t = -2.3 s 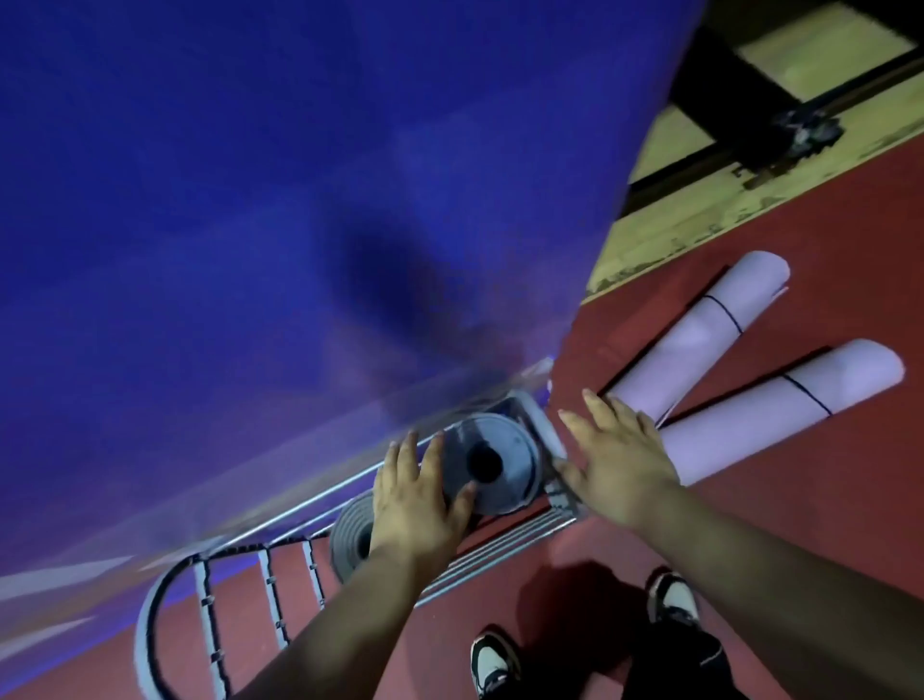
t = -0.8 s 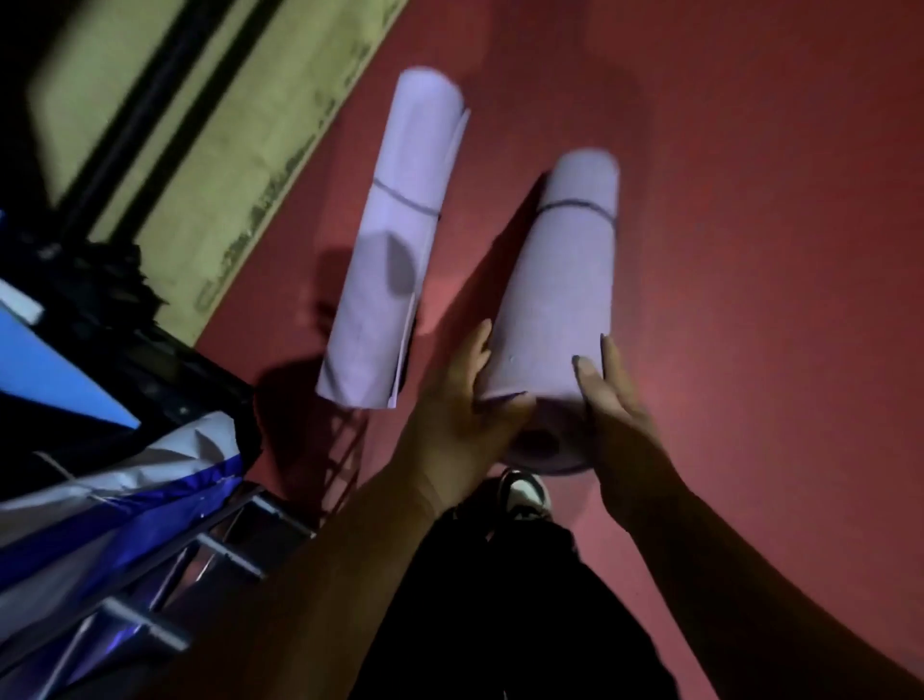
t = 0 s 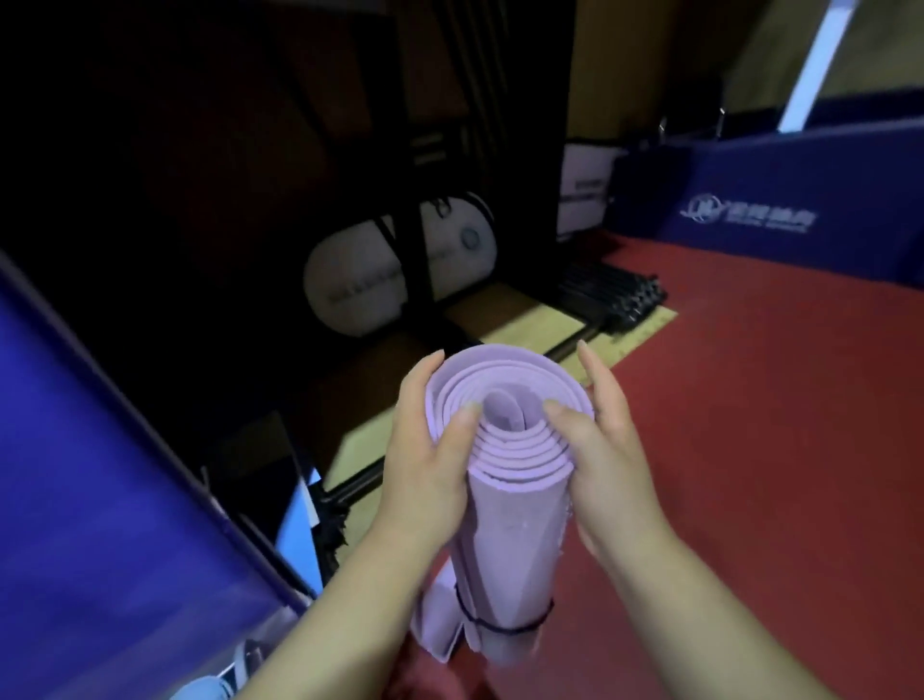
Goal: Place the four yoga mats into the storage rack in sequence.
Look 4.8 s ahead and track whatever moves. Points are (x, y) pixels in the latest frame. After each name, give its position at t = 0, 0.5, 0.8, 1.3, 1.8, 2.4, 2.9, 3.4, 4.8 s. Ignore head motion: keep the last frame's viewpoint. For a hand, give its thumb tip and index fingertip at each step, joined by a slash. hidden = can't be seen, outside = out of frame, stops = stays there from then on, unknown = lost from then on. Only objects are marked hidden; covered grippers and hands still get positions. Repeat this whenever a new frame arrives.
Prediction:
rolled purple yoga mat: (508, 498) outside outside hidden outside outside outside outside hidden
left hand: (476, 406)/(449, 354) outside outside unknown
right hand: (547, 407)/(573, 339) (217, 487)/(166, 483) outside outside outside outside outside outside (450, 614)/(466, 597)

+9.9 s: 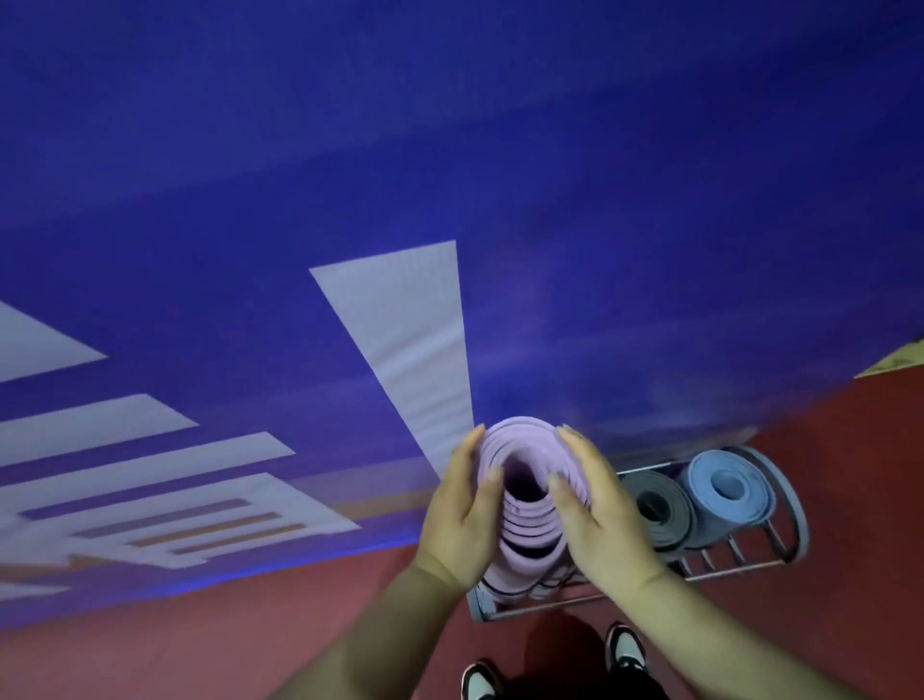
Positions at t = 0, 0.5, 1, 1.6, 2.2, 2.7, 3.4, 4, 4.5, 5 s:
rolled purple yoga mat: (609, 514) (609, 514) (609, 514) (609, 514) (595, 504) (602, 498) (615, 473) (594, 493) (582, 498) (569, 494)
rolled purple yoga mat: (525, 502) (539, 447) (521, 429) (539, 449) (584, 436) (585, 438) (547, 471) (545, 487) (548, 492) (538, 482)
left hand: (501, 462)/(487, 426) (479, 438)/(467, 407) (474, 443)/(468, 416) (529, 482)/(505, 448) (568, 506)/(560, 456) (568, 506)/(570, 458) (550, 533)/(544, 485) (553, 546)/(532, 491) (557, 549)/(538, 480) (549, 528)/(527, 476)
right hand: (550, 474)/(555, 429) (548, 428)/(539, 399) (542, 445)/(537, 413) (553, 469)/(562, 433) (609, 560)/(585, 510) (607, 536)/(597, 523) (613, 509)/(596, 485) (598, 532)/(588, 490) (583, 537)/(564, 463) (573, 528)/(556, 464)

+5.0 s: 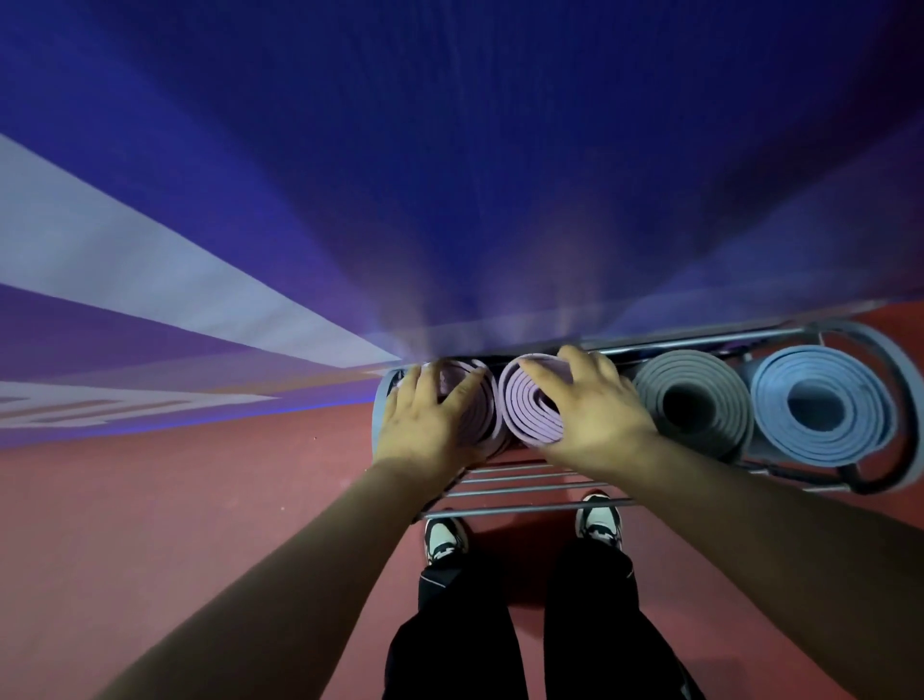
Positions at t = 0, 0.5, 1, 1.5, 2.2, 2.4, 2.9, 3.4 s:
rolled purple yoga mat: (537, 400) (564, 405) (575, 387) (568, 399) (569, 392) (568, 395) stops
rolled purple yoga mat: (459, 408) (462, 410) (519, 427) stops
rolled gray yoga mat: (692, 406) (692, 406) (702, 387) (700, 381) (675, 394) stops
rolled blue yoga mat: (819, 406) (819, 406) (819, 406) (819, 406) (785, 382) (782, 385) (766, 360) (769, 369)
left hand: (498, 445)/(478, 365) (518, 452)/(486, 375) (611, 430)/(595, 359) (594, 423)/(523, 370) (618, 430)/(531, 362) (616, 434)/(532, 363) (616, 439)/(531, 367) (606, 434)/(531, 364)
right hand: (534, 449)/(524, 352) (630, 472)/(627, 346) (658, 439)/(647, 348) (668, 431)/(684, 336) (757, 436)/(761, 323) (762, 444)/(760, 338) (754, 410)/(759, 316) (718, 388)/(750, 321)

